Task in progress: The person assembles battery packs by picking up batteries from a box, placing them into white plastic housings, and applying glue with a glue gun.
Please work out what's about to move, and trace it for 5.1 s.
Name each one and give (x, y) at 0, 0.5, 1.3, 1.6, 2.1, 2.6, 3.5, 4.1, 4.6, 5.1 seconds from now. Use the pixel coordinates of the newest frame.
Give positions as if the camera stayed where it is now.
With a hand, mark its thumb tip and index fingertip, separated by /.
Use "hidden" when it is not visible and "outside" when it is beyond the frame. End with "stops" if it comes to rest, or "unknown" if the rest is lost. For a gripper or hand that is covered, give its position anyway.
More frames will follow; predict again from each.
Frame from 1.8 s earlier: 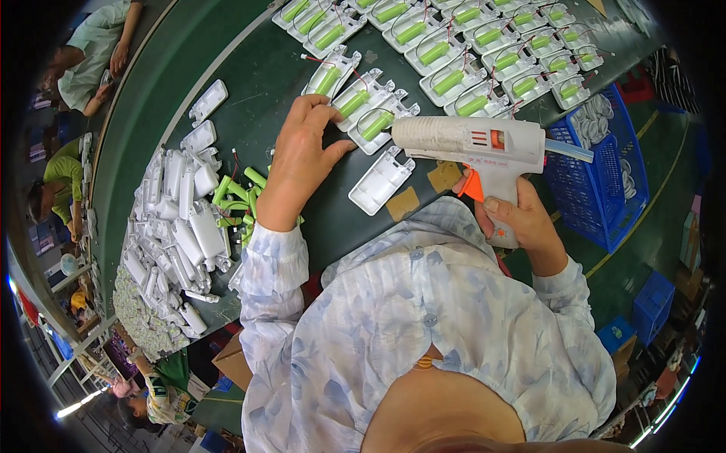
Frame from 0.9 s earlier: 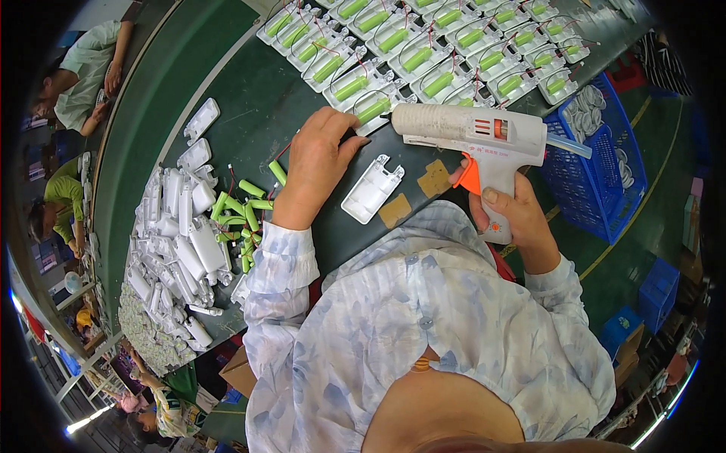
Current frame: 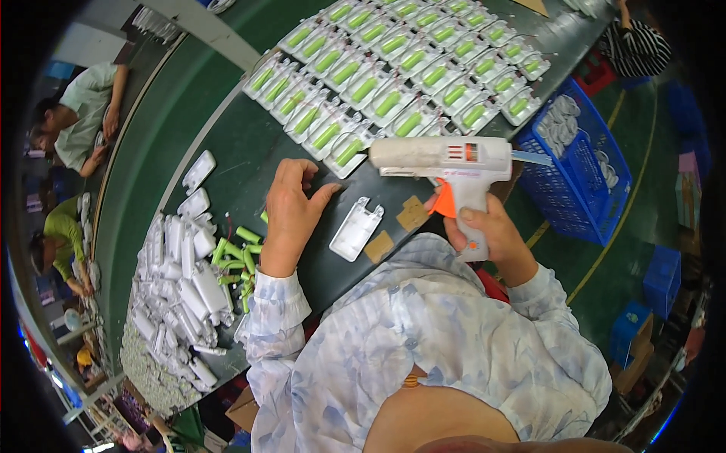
white hot glue gun with orange trigger: (461, 164) (469, 161) (447, 227) (456, 221) (463, 224) (457, 213) (482, 194) (493, 178) (486, 174) (489, 170)
white plastic housing: (356, 229) (356, 229) (356, 229) (356, 229) (356, 229) (351, 232) (366, 195) (368, 173) stops
white plastic housing: (194, 204) (194, 204) (194, 204) (194, 204) (194, 204) (194, 204) (194, 204) (194, 204) (219, 209) (259, 217)
white plastic housing: (198, 170) (198, 170) (198, 170) (198, 170) (198, 170) (198, 170) (198, 170) (198, 170) (200, 158) (303, 216)
green battery with wire: hidden (278, 255) (311, 260) (326, 261) (339, 248) (351, 235) (364, 198) (367, 174) stops
left hand: (332, 187)/(312, 172) (303, 264)/(298, 263) (298, 254)/(295, 250) (325, 244)/(324, 240) (356, 218)/(357, 210) (362, 254)/(337, 231) (367, 217)/(348, 193) (232, 185)/(223, 174) (213, 173)/(208, 156) (280, 257)/(292, 245)
right hand: (464, 213)/(439, 189) (478, 208)/(449, 186) (458, 272)/(442, 244) (461, 267)/(450, 252) (468, 274)/(452, 237) (462, 261)/(444, 239) (489, 242)/(465, 219) (503, 224)/(475, 198) (498, 221)/(467, 195) (499, 216)/(468, 189)

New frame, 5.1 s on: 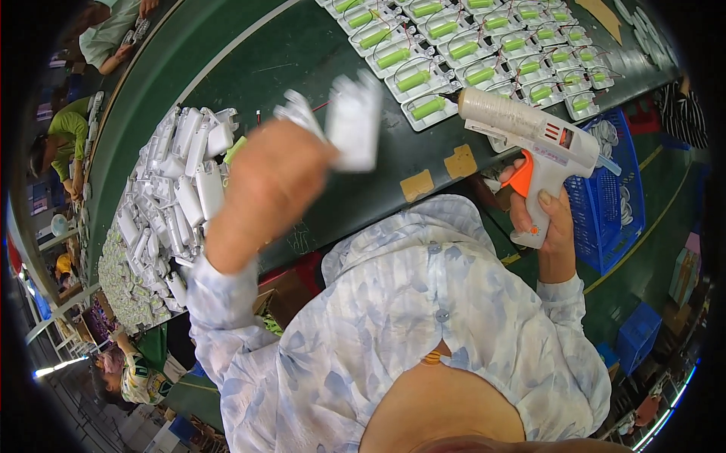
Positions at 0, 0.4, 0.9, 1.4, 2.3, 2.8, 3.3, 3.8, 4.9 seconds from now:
white hot glue gun with orange trigger: (546, 145) (535, 145) (511, 140) (497, 146) (475, 163) (482, 165) (484, 161) (481, 158) (501, 171)
white plastic housing: (298, 116) (345, 163) (363, 157) stops
white plastic housing: (354, 122) (387, 193) (390, 183) (396, 177) stops
green battery with wire: (306, 130) (306, 130) (306, 130) (306, 130) (331, 154) (370, 162) (365, 159) stops
green battery with wire: hidden hidden hidden hidden hidden (276, 170) hidden hidden (299, 192)
left hand: (308, 166)/(329, 153) (350, 224)/(360, 211) (373, 218)/(369, 206) (334, 161)/(324, 146) (322, 134)/(324, 129) (370, 145)/(368, 138) (318, 157)/(313, 142) (284, 175)/(282, 160) (298, 201)/(292, 197)
right hand: (545, 192)/(518, 158) (536, 195)/(507, 164) (517, 195)/(483, 164) (498, 201)/(476, 168) (479, 212)/(465, 197) (484, 218)/(469, 182) (483, 211)/(466, 186) (480, 207)/(465, 190) (507, 221)/(484, 191)

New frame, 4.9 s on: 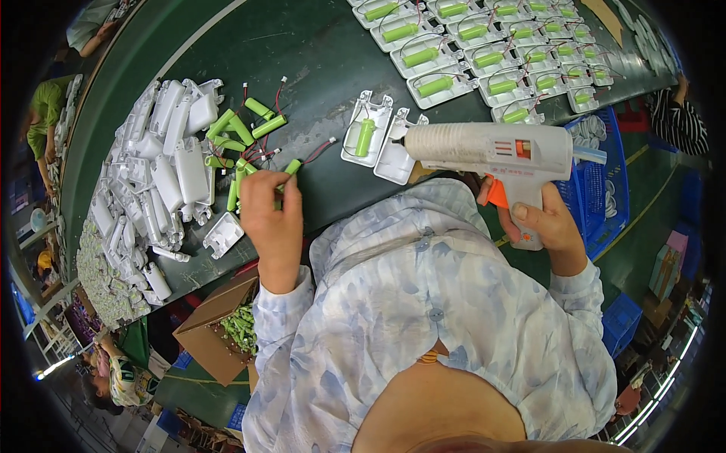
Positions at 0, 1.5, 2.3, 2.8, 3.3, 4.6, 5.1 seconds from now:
white hot glue gun with orange trigger: (510, 157) (514, 173) (513, 169) (505, 164) (556, 139) (558, 113) (514, 88)
white plastic housing: (365, 131) (365, 131) (364, 130) (366, 127) (367, 127) (371, 115) (293, 43)
white plastic housing: (398, 153) (398, 153) (397, 149) (399, 151) (395, 152) (448, 123) (448, 123)
green battery with wire: (364, 137) (364, 137) (363, 135) (365, 134) (364, 133) (368, 121) (289, 48)
green battery with wire: (290, 170) (401, 140) (394, 153) (396, 156) (391, 157) (451, 121) (451, 121)
left hand: (289, 180)/(283, 175) (392, 144)/(391, 140) (382, 185)/(379, 171) (390, 187)/(381, 172) (366, 183)/(370, 171) (363, 162)/(363, 152) (282, 78)/(276, 77)
right hand: (516, 209)/(490, 176) (515, 223)/(498, 182) (508, 218)/(493, 187) (510, 211)/(488, 185) (559, 192)/(523, 157) (558, 175)/(517, 124) (517, 152)/(473, 105)

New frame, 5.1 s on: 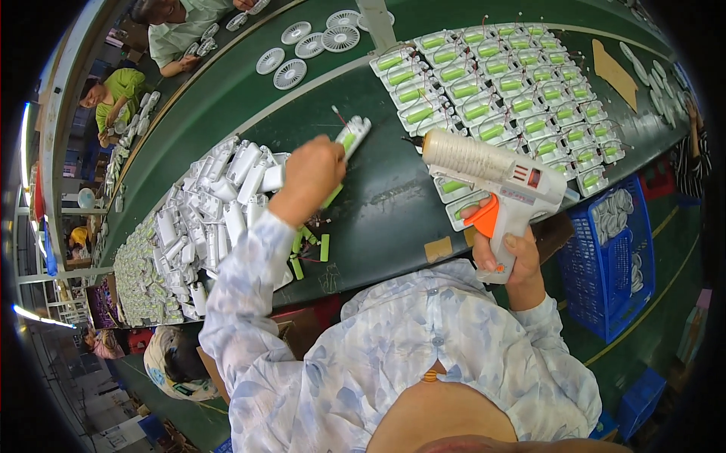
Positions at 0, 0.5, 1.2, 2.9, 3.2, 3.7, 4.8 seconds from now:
white hot glue gun with orange trigger: (513, 183) (508, 177) (488, 170) (505, 171) (500, 169) stops
white plastic housing: (351, 138) (358, 79) (353, 82) stops
green battery with wire: (347, 142) (354, 82) (349, 85) stops
white plastic housing: hidden hidden hidden (347, 109) (349, 108) (359, 105) (365, 101)
left hand: (340, 162)/(336, 160) (345, 102)/(345, 99) (332, 165)/(320, 165) (329, 123)/(326, 110) (329, 122)/(328, 114) (342, 122)/(347, 115) (338, 115)/(343, 108)
right hand: (510, 237)/(481, 199) (505, 230)/(478, 197) (492, 221)/(463, 190) (503, 221)/(477, 189) (500, 221)/(474, 189) (499, 225)/(473, 190) (500, 217)/(472, 187)

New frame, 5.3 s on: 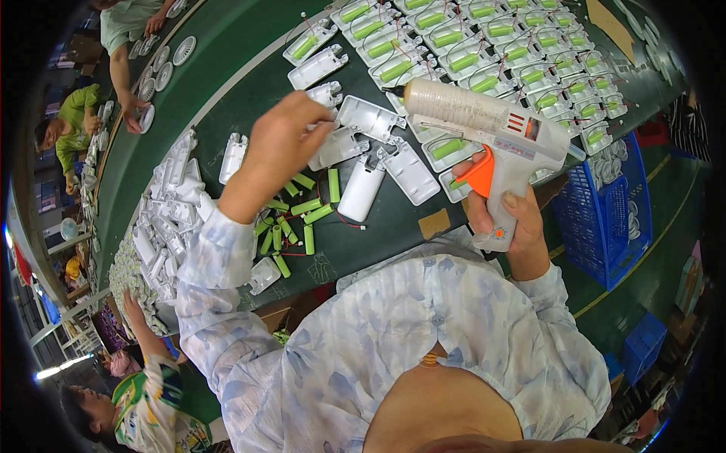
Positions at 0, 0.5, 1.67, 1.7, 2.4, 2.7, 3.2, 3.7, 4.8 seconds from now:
white hot glue gun with orange trigger: (507, 136) (520, 144) (517, 140) (517, 140) (508, 141) (510, 141) (514, 142) (519, 145) (498, 129)
white plastic housing: (369, 118) (384, 117) (384, 220) (384, 220) (384, 220) (384, 220) (402, 211) hidden (383, 217)
white plastic housing: (361, 189) (361, 189) (361, 181) (360, 181) (359, 173) (362, 181) (365, 187) stops
white plastic housing: (410, 172) (410, 172) (410, 172) (410, 172) (410, 172) (410, 172) (410, 172) (422, 186) (410, 234)
left hand: (328, 124)/(324, 119) (368, 136)/(372, 133) (358, 200)/(342, 173) (358, 201)/(341, 174) (354, 195)/(349, 173) (367, 217)/(356, 196) (390, 217)/(392, 202) (408, 224)/(414, 214) (327, 166)/(323, 143)

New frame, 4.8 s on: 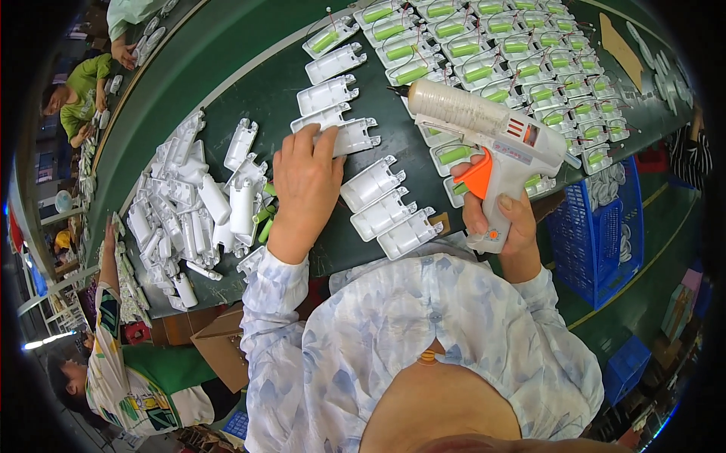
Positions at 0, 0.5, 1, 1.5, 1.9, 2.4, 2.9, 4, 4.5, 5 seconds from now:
white hot glue gun with orange trigger: (506, 140) (509, 137) (512, 136) (519, 140) (527, 139) (520, 146) (516, 144) (529, 143) (530, 127) (475, 54)
green battery with wire: (303, 195) (303, 195) (303, 195) (303, 195) (303, 195) (303, 195) (303, 195) (303, 195) (303, 195) (326, 175)
white plastic housing: (327, 94) (327, 94) (330, 91) (353, 86) (351, 85) (351, 85) (351, 85) (357, 76) (349, 79) (349, 79)
white plastic housing: (321, 119) (321, 119) (333, 119) (361, 112) (363, 110) (363, 110) (363, 110) (371, 97) (364, 99) (364, 99)
white plastic housing: (352, 138) (349, 148) (349, 148) (359, 145) (359, 144) (359, 144) (365, 130) (379, 121) (376, 127) (376, 127)
white plastic housing: (383, 215) (383, 215) (383, 215) (383, 215) (383, 215) (399, 205) (419, 185) (399, 185) stops
white plastic housing: (372, 183) (372, 183) (372, 183) (372, 183) (372, 183) (369, 176) (388, 150) stops
white plastic housing: (410, 233) (410, 233) (410, 233) (410, 233) (410, 233) (415, 228) (426, 208) (415, 210) stops
left hand: (336, 160)/(334, 136) (323, 192)/(323, 168) (306, 85)/(283, 81) (332, 83)/(308, 73) (393, 251)/(384, 217) (395, 253)/(409, 218) (408, 228)/(428, 196) (345, 78)/(315, 73) (374, 147)/(346, 115) (332, 180)/(319, 183)
right hand: (505, 197)/(471, 155) (507, 190)/(471, 153) (511, 193)/(475, 154) (516, 193)/(482, 152) (522, 195)/(491, 150) (512, 204)/(480, 157) (508, 200)/(479, 155) (527, 208)/(492, 152) (530, 195)/(491, 138) (484, 146)/(442, 87)

